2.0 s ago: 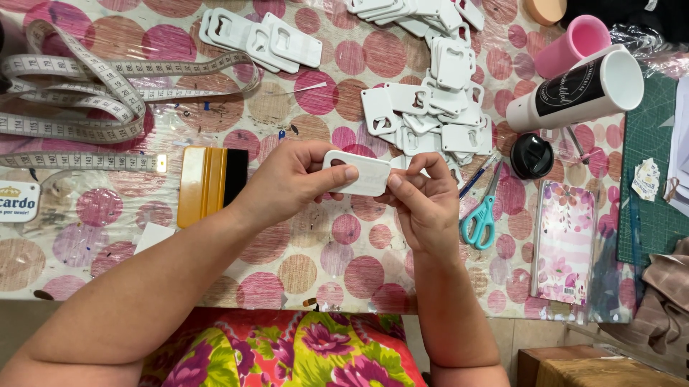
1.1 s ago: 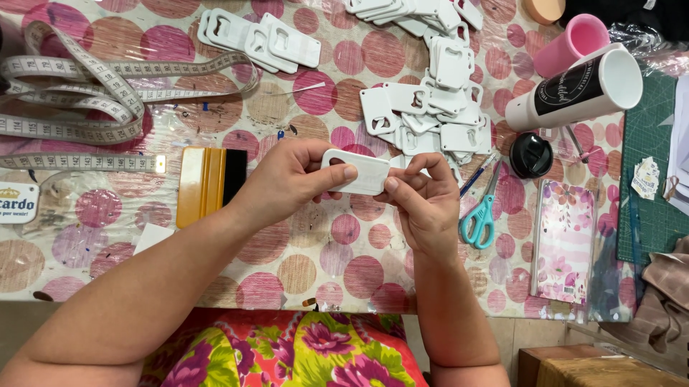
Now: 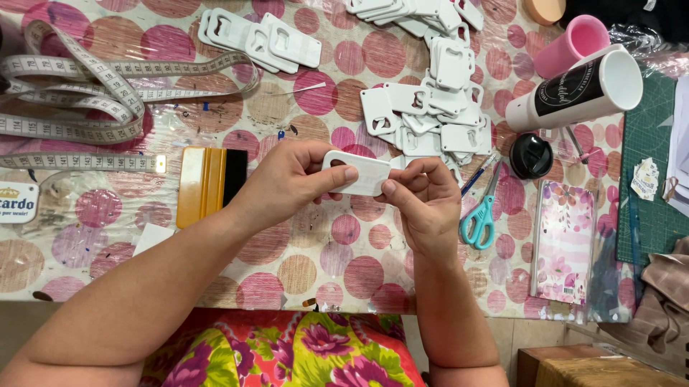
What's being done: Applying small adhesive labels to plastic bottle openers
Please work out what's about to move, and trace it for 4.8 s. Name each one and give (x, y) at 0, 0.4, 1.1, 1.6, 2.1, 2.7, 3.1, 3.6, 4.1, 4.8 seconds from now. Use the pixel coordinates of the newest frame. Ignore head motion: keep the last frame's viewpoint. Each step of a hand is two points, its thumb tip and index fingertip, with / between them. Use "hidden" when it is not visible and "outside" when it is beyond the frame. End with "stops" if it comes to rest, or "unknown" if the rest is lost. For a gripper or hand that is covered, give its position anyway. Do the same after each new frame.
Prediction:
left hand: (351, 173)/(352, 173) (351, 173)/(353, 173) (352, 175)/(352, 174) (353, 176)/(355, 174) (355, 176)/(355, 181) (357, 179)/(352, 185) stops

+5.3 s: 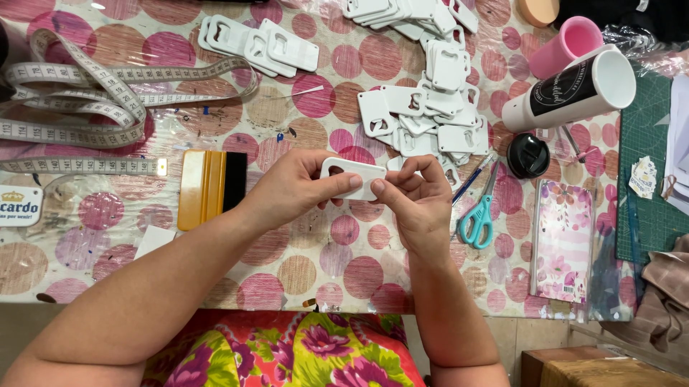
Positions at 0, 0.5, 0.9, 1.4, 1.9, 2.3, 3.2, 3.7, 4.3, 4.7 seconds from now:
left hand: (352, 181)/(348, 188) (352, 181)/(349, 185) (351, 178)/(347, 181) (347, 182)/(331, 190) (349, 181)/(337, 189) (347, 176)/(345, 177) (348, 176)/(351, 169) (349, 176)/(352, 168) (346, 170)/(349, 163) (344, 171)/(347, 161)

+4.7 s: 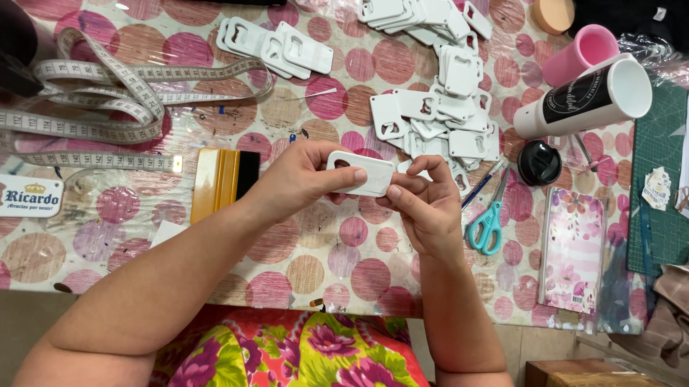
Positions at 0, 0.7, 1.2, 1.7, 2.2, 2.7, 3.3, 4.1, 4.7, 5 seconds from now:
right hand: (396, 190)/(414, 174) (410, 182)/(420, 172) (397, 181)/(418, 174) (394, 182)/(417, 174) (389, 183)/(414, 176) stops

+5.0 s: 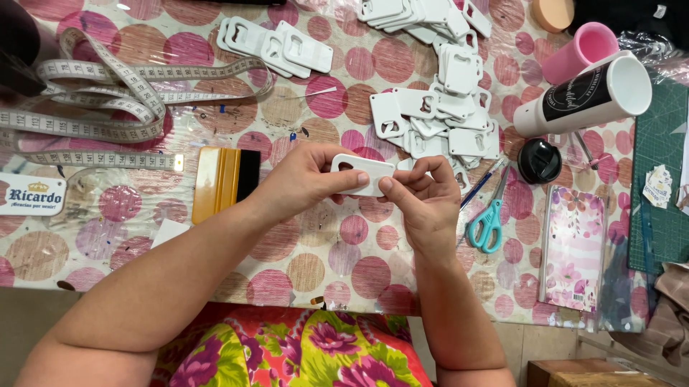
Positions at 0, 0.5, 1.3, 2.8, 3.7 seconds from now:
white plastic bottle opener with paper label: (363, 174) (357, 170) hidden (277, 48) (277, 57)
left hand: (364, 180)/(370, 168) (364, 177)/(364, 170) outside (291, 52)/(287, 44) (285, 57)/(284, 58)
right hand: (388, 179)/(414, 177) (381, 180)/(407, 174) outside (312, 48)/(312, 46) (295, 66)/(320, 48)

